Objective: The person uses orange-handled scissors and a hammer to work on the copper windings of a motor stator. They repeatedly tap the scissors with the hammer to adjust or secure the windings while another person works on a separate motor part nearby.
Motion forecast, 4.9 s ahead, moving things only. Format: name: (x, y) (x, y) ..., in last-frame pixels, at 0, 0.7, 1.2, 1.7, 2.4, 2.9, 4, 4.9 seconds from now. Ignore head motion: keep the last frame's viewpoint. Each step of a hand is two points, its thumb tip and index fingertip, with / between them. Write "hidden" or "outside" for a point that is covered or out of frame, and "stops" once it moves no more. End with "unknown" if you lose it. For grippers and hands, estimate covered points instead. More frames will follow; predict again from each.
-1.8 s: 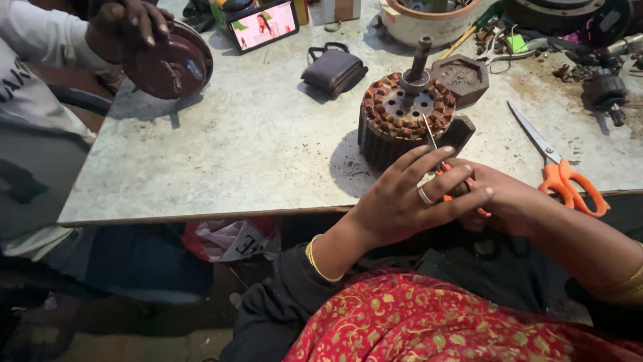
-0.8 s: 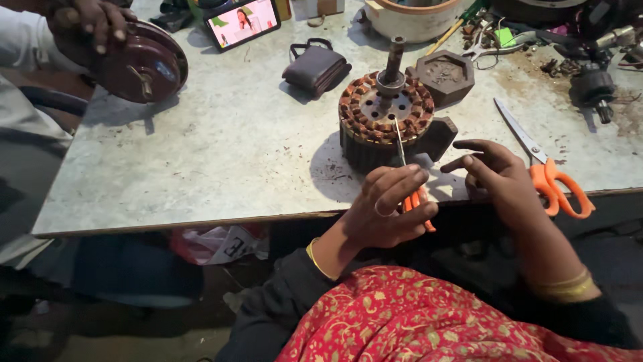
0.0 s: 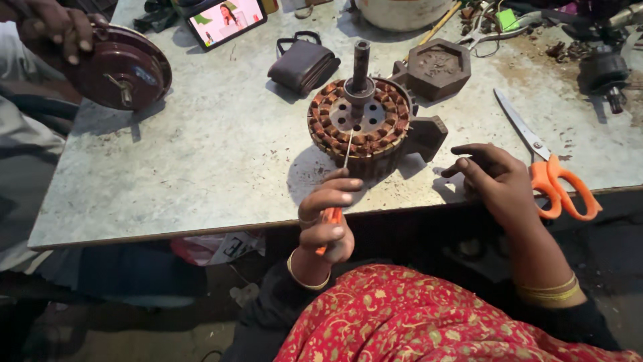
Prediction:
small orange-handled scissors: (337, 201) (320, 200) (302, 171) (301, 174) (303, 174) (298, 171) (302, 163) (303, 159)
left hand: (336, 250)/(337, 223) (305, 257)/(312, 228) (262, 204)/(283, 193) (259, 203)/(282, 191) (256, 202)/(282, 192) (259, 207)/(288, 172) (268, 190)/(302, 140) (280, 179)/(312, 149)
right hand: (460, 163)/(454, 153) (459, 164)/(454, 153) (458, 163)/(454, 154) (459, 160)/(453, 153) (461, 161)/(455, 153) (458, 158)/(455, 150) (348, 206)/(339, 192) (162, 188)/(156, 148)

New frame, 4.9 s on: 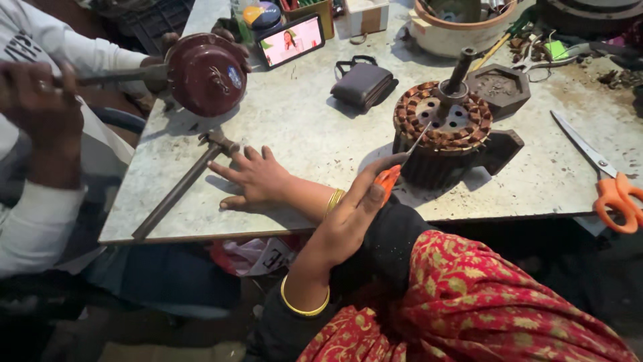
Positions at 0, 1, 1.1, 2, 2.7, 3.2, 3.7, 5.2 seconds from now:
small orange-handled scissors: (396, 171) (392, 173) (395, 169) (387, 183) (386, 183) (386, 185) (382, 185) (352, 180)
metal claw hammer: (187, 181) (246, 192) (278, 188) (443, 243) (480, 169) (482, 149) (550, 122) (482, 148)
left hand: (378, 188)/(400, 162) (371, 187)/(396, 163) (370, 186)/(394, 163) (360, 176)/(381, 168) (359, 171)/(380, 174) (356, 172)/(378, 174) (360, 175)/(377, 175) (330, 184)/(342, 180)
right hand: (229, 201)/(225, 163) (239, 195)/(241, 168) (257, 198)/(257, 173) (482, 275)/(469, 233) (513, 226)/(511, 166) (520, 218)/(511, 153) (560, 211)/(574, 144) (511, 211)/(506, 157)

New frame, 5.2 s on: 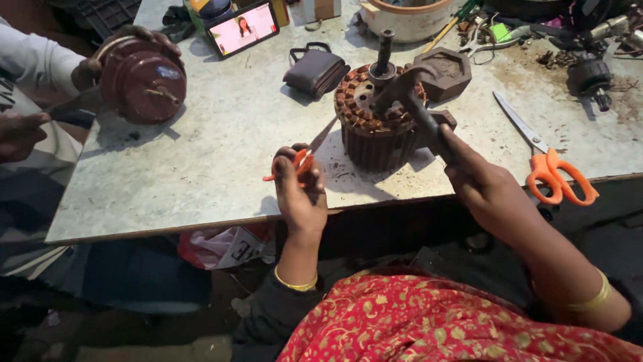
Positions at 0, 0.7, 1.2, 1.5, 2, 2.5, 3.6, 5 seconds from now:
small orange-handled scissors: (306, 156) (314, 186) (316, 196) (311, 196) (279, 156) (290, 140) (305, 146) (333, 152)
metal claw hammer: (424, 121) (498, 147) (499, 150) (486, 154) (481, 155) (483, 156) (480, 154) (459, 111)
left hand: (284, 160)/(297, 156) (325, 187)/(311, 183) (313, 181)/(304, 181) (295, 185)/(293, 182) (260, 169)/(258, 159) (273, 149)/(272, 138) (289, 160)/(287, 150) (330, 174)/(329, 163)
right hand: (453, 180)/(448, 130) (508, 196)/(513, 166) (506, 183)/(518, 157) (499, 189)/(511, 162) (496, 190)/(507, 166) (495, 192)/(505, 166) (499, 193)/(508, 167) (483, 143)/(475, 115)

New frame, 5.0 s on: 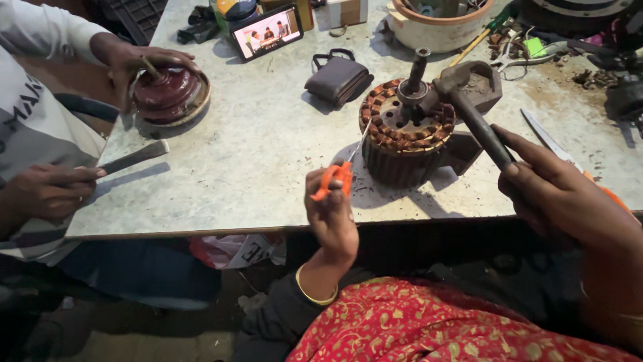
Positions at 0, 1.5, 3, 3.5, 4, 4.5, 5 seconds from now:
metal claw hammer: (482, 131) (444, 117) (442, 121) (441, 122) (443, 125) (461, 112) (462, 125)
left hand: (340, 193)/(340, 180) (328, 179)/(340, 181) (320, 177)/(334, 195) (288, 167)/(316, 192) (286, 173)/(317, 189) (319, 163)/(329, 170) (322, 162)/(328, 169)
right hand: (506, 168)/(499, 135) (457, 160)/(456, 117) (451, 163)/(452, 114) (450, 164)/(449, 116) (454, 162)/(450, 117) (476, 162)/(474, 117) (469, 168)/(470, 131)

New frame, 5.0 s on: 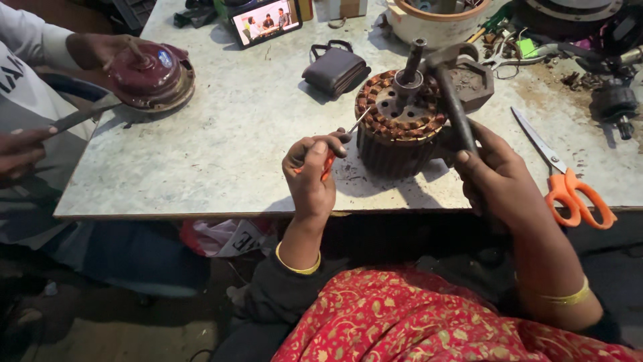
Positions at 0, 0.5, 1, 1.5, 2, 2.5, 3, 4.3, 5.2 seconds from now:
metal claw hammer: (456, 116) (492, 113) (428, 130) (413, 127) (448, 99) (546, 81) (507, 101) (429, 124) (482, 142)
left hand: (320, 146)/(326, 153) (315, 146)/(319, 138) (317, 145)/(320, 142) (319, 143)/(321, 141) (322, 142)/(324, 141) (325, 142)/(327, 142) (328, 143)/(330, 142) (332, 144)/(335, 144) (327, 151)/(345, 150)
right hand: (461, 157)/(464, 122) (486, 174)/(502, 121) (447, 182)/(455, 129) (443, 184)/(441, 127) (476, 170)/(476, 107) (495, 162)/(499, 90) (477, 149)/(480, 88) (463, 160)/(447, 104) (488, 193)/(500, 143)

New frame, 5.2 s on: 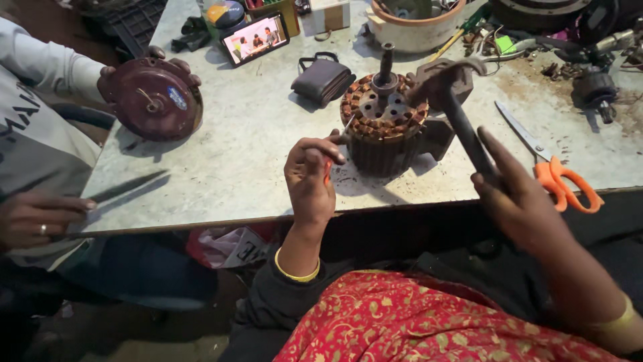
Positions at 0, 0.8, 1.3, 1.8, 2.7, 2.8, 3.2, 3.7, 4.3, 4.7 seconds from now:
small orange-handled scissors: (331, 159) (338, 170) (334, 170) (331, 174) (357, 193) (357, 193) (357, 193) (352, 202) (394, 208) (372, 220)
metal claw hammer: (465, 136) (452, 138) (442, 93) (478, 64) hidden hidden hidden hidden hidden (478, 168)
left hand: (313, 152)/(331, 151) (312, 174)/(333, 172) (308, 169)/(329, 172) (301, 194)/(294, 154) (325, 273)/(317, 264) (322, 276)/(312, 262) (324, 285)/(321, 262) (341, 262)/(343, 253) (388, 260)/(369, 201) (377, 240)/(374, 209)
right hand: (474, 184)/(483, 136) (489, 197)/(491, 143) (477, 170)/(467, 116) (517, 161)/(505, 100) (416, 178)/(413, 140) (412, 183)/(407, 145) (402, 210)/(396, 173) (367, 232)/(350, 205) (406, 224)/(406, 201) (395, 260)/(382, 229)

